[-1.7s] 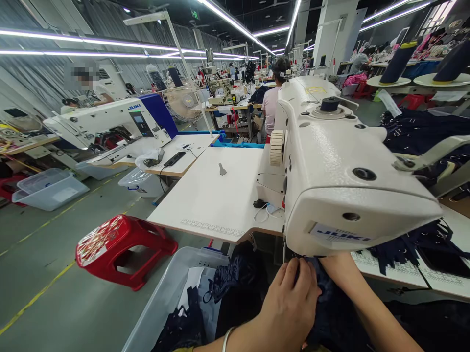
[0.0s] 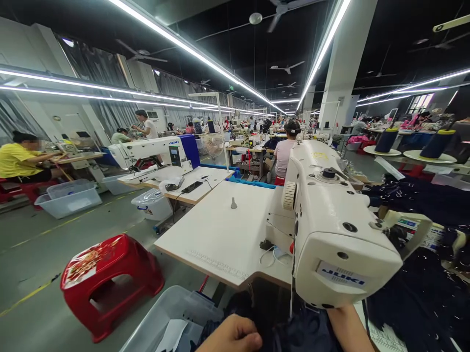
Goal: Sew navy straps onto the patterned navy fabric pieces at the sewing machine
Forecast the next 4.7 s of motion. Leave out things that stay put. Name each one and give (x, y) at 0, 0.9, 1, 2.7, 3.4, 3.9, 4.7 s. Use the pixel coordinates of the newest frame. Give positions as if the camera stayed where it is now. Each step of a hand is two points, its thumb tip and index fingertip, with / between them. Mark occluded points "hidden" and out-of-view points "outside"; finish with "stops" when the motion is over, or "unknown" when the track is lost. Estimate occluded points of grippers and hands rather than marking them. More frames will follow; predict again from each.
patterned navy fabric piece: (301, 334) outside outside outside outside outside outside
navy strap: hidden hidden (346, 346) outside outside outside (331, 324)
left hand: (264, 337)/(244, 351) (260, 303)/(264, 310) (306, 344)/(313, 346) outside outside outside (301, 342)/(295, 317)

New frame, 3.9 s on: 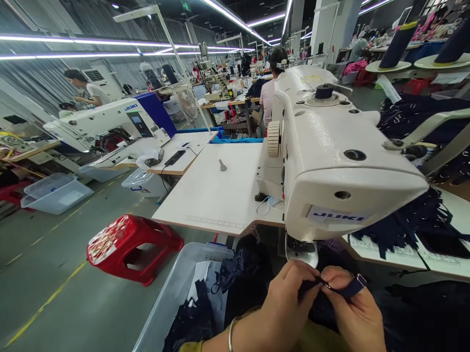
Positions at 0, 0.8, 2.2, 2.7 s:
patterned navy fabric piece: (317, 311) (311, 297) (323, 293) (323, 292)
navy strap: (350, 287) (318, 250) hidden hidden
left hand: (316, 285)/(318, 286) (292, 268)/(286, 253) (308, 271)/(308, 249) (309, 271)/(308, 247)
right hand: (325, 285)/(332, 292) (311, 255)/(312, 257) (310, 227)/(306, 230) (312, 226)/(310, 236)

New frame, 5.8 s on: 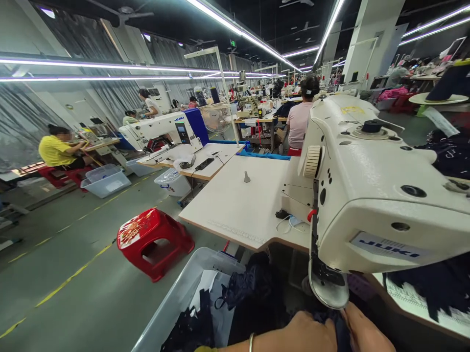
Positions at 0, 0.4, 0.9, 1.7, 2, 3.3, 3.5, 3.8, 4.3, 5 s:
patterned navy fabric piece: (336, 330) outside (348, 328) (353, 331) (355, 331) (355, 331) (355, 321) (353, 331) stops
left hand: outside/(329, 330) (345, 332)/(332, 318) (328, 300)/(342, 292) (328, 295)/(336, 275) (331, 293)/(336, 275) (333, 295)/(339, 275) (346, 318)/(337, 276) (333, 309)/(342, 286) (340, 313)/(338, 280) (339, 311)/(335, 277)
right hand: (341, 312)/(333, 304) (343, 321)/(334, 315) (344, 268)/(349, 279) (343, 265)/(336, 255) (343, 264)/(335, 261) (346, 266)/(339, 270) (347, 269)/(343, 269) (347, 272)/(346, 274) (344, 269)/(347, 287) (343, 272)/(359, 292)

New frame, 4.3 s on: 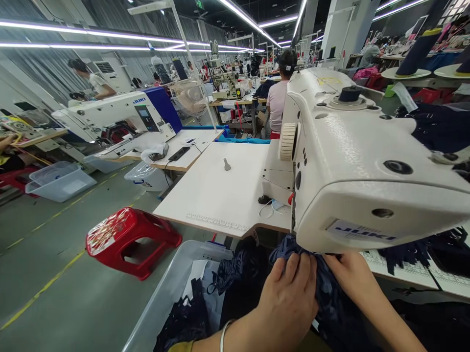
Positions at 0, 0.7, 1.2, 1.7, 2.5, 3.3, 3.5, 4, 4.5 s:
patterned navy fabric piece: (330, 303) (329, 301) (331, 301) (329, 298) (318, 303) (327, 311) (325, 307) (313, 309) (321, 309)
navy strap: hidden hidden hidden hidden (408, 228) outside (461, 237) (323, 259) (322, 258)
left hand: (317, 291)/(315, 260) (315, 288)/(312, 257) (316, 289)/(313, 257) (316, 302)/(316, 268) (308, 263)/(307, 253) (316, 284)/(316, 265) (313, 283)/(317, 274) (312, 282)/(316, 273) (320, 287)/(322, 274)
right hand: (320, 247)/(323, 263) (319, 250)/(333, 266) (326, 246)/(324, 247) (330, 265)/(323, 276) (408, 217)/(399, 226) outside (425, 238)/(421, 233) (319, 253)/(325, 259) (320, 251)/(317, 245)

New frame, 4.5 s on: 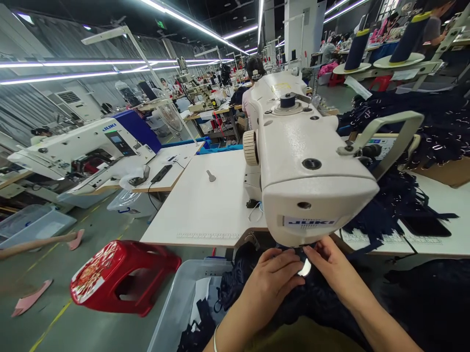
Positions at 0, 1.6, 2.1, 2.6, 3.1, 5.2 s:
patterned navy fabric piece: (308, 301) (322, 297) (317, 296) (320, 297) (319, 295) (322, 309)
left hand: (305, 280)/(307, 266) (317, 277)/(303, 252) (314, 280)/(300, 251) (312, 281)/(303, 253) (312, 278)/(305, 253) (312, 305)/(298, 315)
right hand: (305, 244)/(303, 239) (300, 231)/(299, 232) unknown

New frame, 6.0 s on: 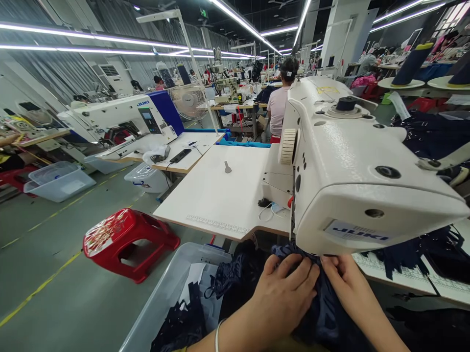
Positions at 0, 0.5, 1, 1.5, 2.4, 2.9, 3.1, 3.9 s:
patterned navy fabric piece: (327, 311) (330, 312) (328, 308) (336, 288) (309, 295) (318, 306) (317, 306) (322, 308)
left hand: (314, 290)/(320, 269) (319, 286)/(316, 261) (321, 286)/(317, 261) (311, 275)/(312, 259) (272, 265)/(279, 249) (300, 285)/(311, 272) (298, 282)/(311, 269) (301, 281)/(310, 264)
right hand: (323, 256)/(323, 260) (321, 251)/(320, 246) (322, 253)/(321, 258) (342, 258)/(346, 268) (345, 263)/(343, 261) (328, 267)/(324, 261) (323, 261)/(318, 263) (320, 257)/(314, 263)

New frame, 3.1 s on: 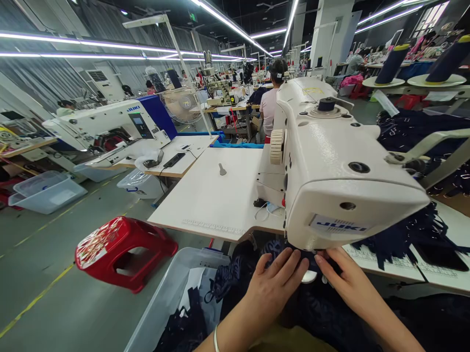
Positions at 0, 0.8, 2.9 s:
patterned navy fabric piece: (312, 301) (317, 303) (401, 322)
right hand: (316, 257)/(312, 259) (314, 253)/(308, 260) (460, 271)/(439, 277)

